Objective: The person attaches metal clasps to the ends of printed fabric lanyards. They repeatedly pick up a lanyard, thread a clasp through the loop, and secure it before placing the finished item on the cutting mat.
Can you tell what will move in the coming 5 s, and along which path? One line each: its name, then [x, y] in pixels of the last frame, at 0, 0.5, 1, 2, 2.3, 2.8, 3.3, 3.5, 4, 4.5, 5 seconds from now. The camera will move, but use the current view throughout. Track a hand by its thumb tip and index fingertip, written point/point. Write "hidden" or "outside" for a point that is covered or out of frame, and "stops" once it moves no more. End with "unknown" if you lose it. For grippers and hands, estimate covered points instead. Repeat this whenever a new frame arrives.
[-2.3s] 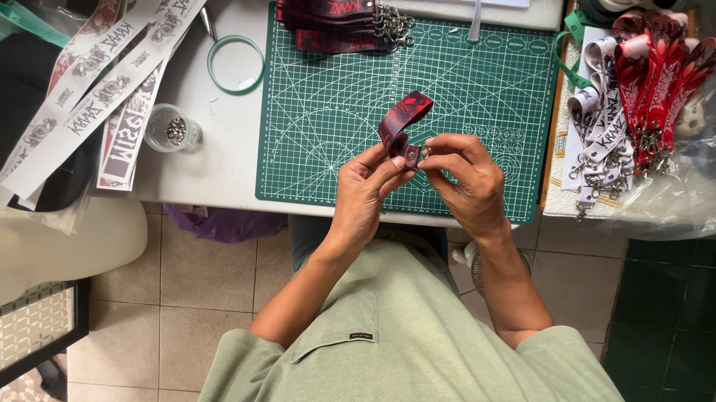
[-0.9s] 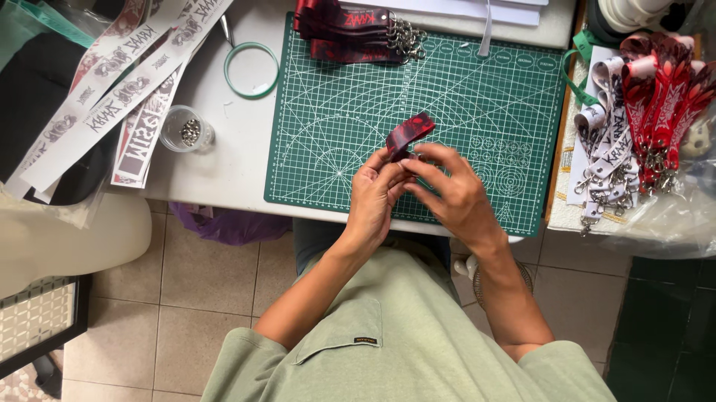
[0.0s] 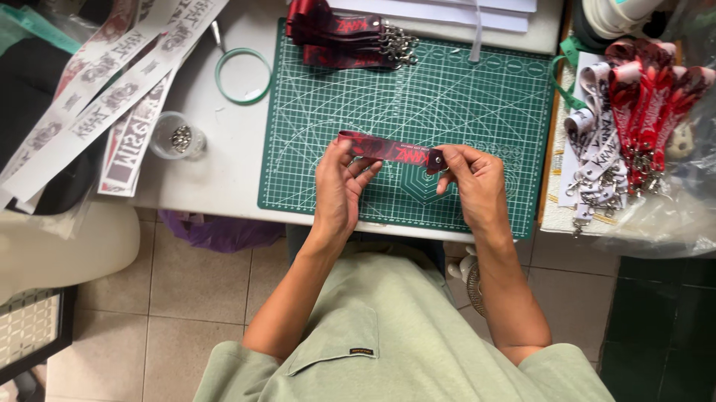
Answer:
dark red and black lanyard: [389, 150] [354, 87] [335, 57] [338, 53] [339, 54] [341, 55] [344, 58] [336, 59] stops
bright red printed lanyard: hidden hidden hidden hidden hidden hidden hidden hidden hidden [632, 118] [474, 113]
left hand: [338, 141]/[355, 139] [314, 74]/[313, 66] [294, 42]/[279, 25] [306, 18]/outside [306, 24]/outside [319, 37]/[317, 5] [312, 39]/[306, 2] [291, 51]/[288, 20] [369, 123]/[372, 105] [379, 128]/[360, 126] [428, 165]/[439, 145]
right hand: [446, 150]/[432, 152] [402, 98]/[398, 91] [364, 59]/[384, 57] [370, 52]/[362, 34] [363, 69]/[359, 46] [363, 58]/[359, 19] [405, 73]/[399, 48] [452, 131]/[453, 110] [662, 204]/[670, 190] [614, 150]/[653, 137] [491, 146]/[514, 114]

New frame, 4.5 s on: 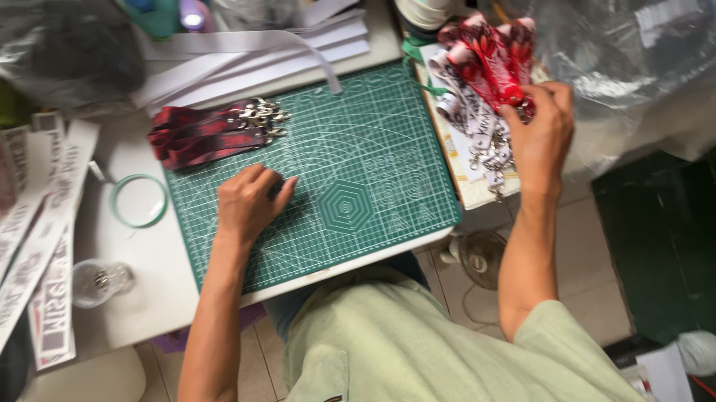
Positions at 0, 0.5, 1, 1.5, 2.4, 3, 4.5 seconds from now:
bright red printed lanyard: [500, 76] [347, 146] [283, 204] [283, 205] [279, 201] [283, 204] [290, 207]
left hand: [294, 179]/[276, 185] [342, 198]/[345, 176] [298, 210]/[310, 202] [310, 206]/[315, 197] [244, 210]/[253, 196] [246, 214]/[264, 206] [314, 205]/[315, 196]
right hand: [501, 108]/[524, 85] [379, 163]/[380, 131] [328, 198]/[320, 187] [322, 196]/[319, 190] [348, 177]/[345, 175] [341, 185]/[338, 185] [327, 203]/[328, 194]

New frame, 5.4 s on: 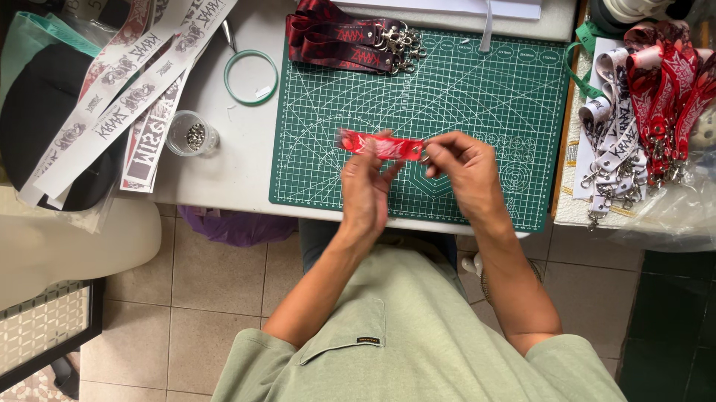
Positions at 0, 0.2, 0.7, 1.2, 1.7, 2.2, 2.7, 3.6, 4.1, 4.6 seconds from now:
bright red printed lanyard: [380, 146] [382, 137] [383, 141] [386, 135] [343, 80] [342, 82] [332, 81] stops
bright red printed lanyard: hidden hidden hidden hidden hidden hidden hidden [707, 113] [396, 143] [380, 139]
left hand: [366, 143]/[382, 152] [348, 133]/[363, 123] [356, 140]/[355, 129] [350, 136]/[348, 129] [306, 58]/[310, 77] [341, 117]/[336, 81] [347, 120]/[337, 90] [354, 117]/[344, 83] [382, 145]/[408, 142] [390, 151]/[397, 134]
right hand: [432, 147]/[426, 145] [447, 139]/[442, 136] [440, 154]/[439, 143] [433, 146]/[427, 134] [383, 83]/[388, 71] [368, 119]/[377, 87] [437, 111]/[440, 88] [687, 118]/[706, 113] [415, 145]/[402, 129] [415, 160]/[414, 150]

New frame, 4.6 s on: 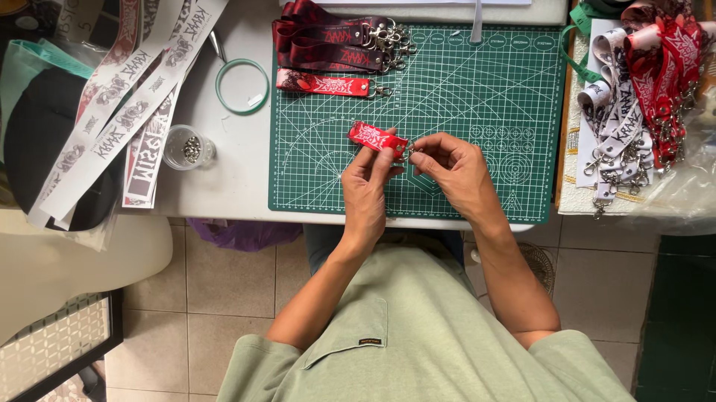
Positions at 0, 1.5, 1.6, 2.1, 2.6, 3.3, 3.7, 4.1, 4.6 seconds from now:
bright red printed lanyard: [376, 138] [372, 151] [377, 153] [387, 160] [377, 152] [382, 162] [367, 152] stops
left hand: [387, 150]/[393, 132] [402, 164]/[408, 160] [402, 166]/[407, 161] [406, 171]/[411, 161] [403, 171]/[413, 149] [407, 170]/[411, 153] [387, 158]/[390, 144] [385, 157]/[389, 143] [390, 161]/[392, 145]
right hand: [413, 157]/[411, 146] [422, 160]/[420, 152] [422, 157]/[419, 151] [426, 162]/[426, 153] [429, 179]/[436, 174] [435, 173]/[438, 163] [422, 171]/[418, 156] [427, 171]/[429, 149] [434, 159]/[427, 161]

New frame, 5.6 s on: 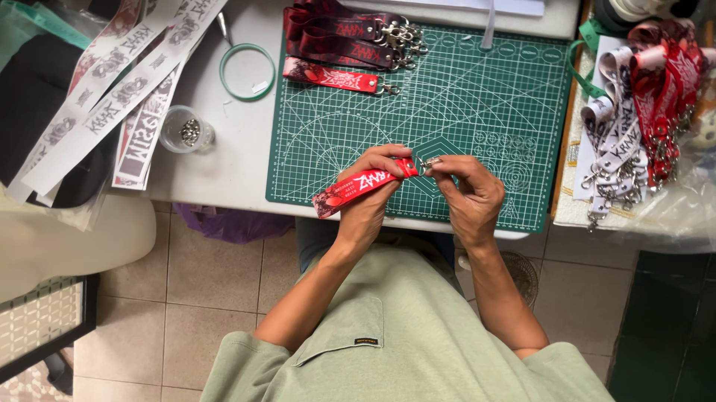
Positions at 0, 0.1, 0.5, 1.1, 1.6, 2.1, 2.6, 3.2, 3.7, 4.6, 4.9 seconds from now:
bright red printed lanyard: [362, 184] [363, 185] [369, 184] [408, 152] [412, 141] [411, 149] [404, 153] [331, 74] stops
bright red printed lanyard: hidden hidden hidden hidden hidden hidden hidden hidden hidden [678, 87] [691, 74]
left hand: [405, 176]/[402, 174] [408, 176]/[404, 174] [407, 176]/[415, 167] [363, 143]/[374, 134] [365, 155]/[376, 140] [368, 151]/[363, 128] [363, 152]/[361, 141] [285, 62]/[277, 54] [277, 78]/[265, 64] [358, 117]/[336, 120] [361, 117]/[338, 117]
right hand: [435, 173]/[436, 163] [433, 173]/[437, 163] [430, 173]/[431, 164] [465, 160]/[460, 158] [474, 160]/[465, 149] [469, 157]/[475, 140] [461, 159]/[463, 148] [378, 81]/[380, 70] [393, 83]/[395, 67] [660, 115]/[712, 86] [681, 110]/outside

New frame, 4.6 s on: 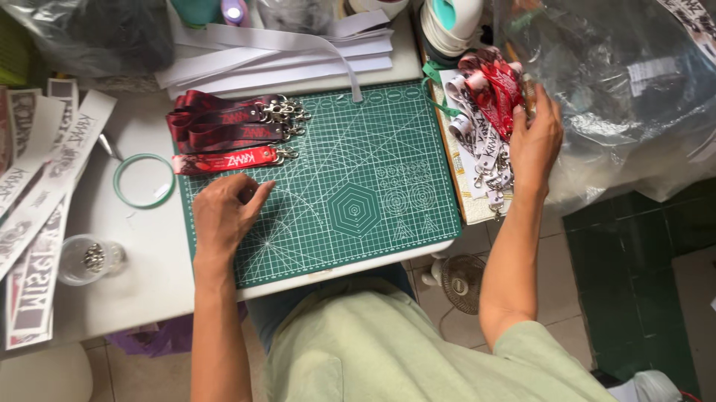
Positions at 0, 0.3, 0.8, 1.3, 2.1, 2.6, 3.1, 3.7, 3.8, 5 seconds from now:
bright red printed lanyard: [515, 89] [516, 80] [277, 205] [285, 207] [295, 210] [294, 214] [284, 204] [271, 205] [268, 220] [312, 200]
left hand: [272, 186]/[252, 195] [274, 185]/[253, 192] [315, 211]/[333, 201] [310, 215]/[317, 208] [315, 217]/[322, 206] [320, 220]/[321, 209] [305, 213]/[312, 208] [309, 217]/[299, 200] [310, 218]/[298, 196] [266, 213]/[277, 205]
right hand: [512, 112]/[535, 83] [522, 106]/[541, 90] [324, 214]/[320, 188] [332, 211]/[322, 196] [331, 201]/[330, 198] [338, 201]/[337, 200] [343, 217]/[342, 208] [350, 210]/[347, 207] [350, 210]/[347, 206] [365, 186]/[362, 188]

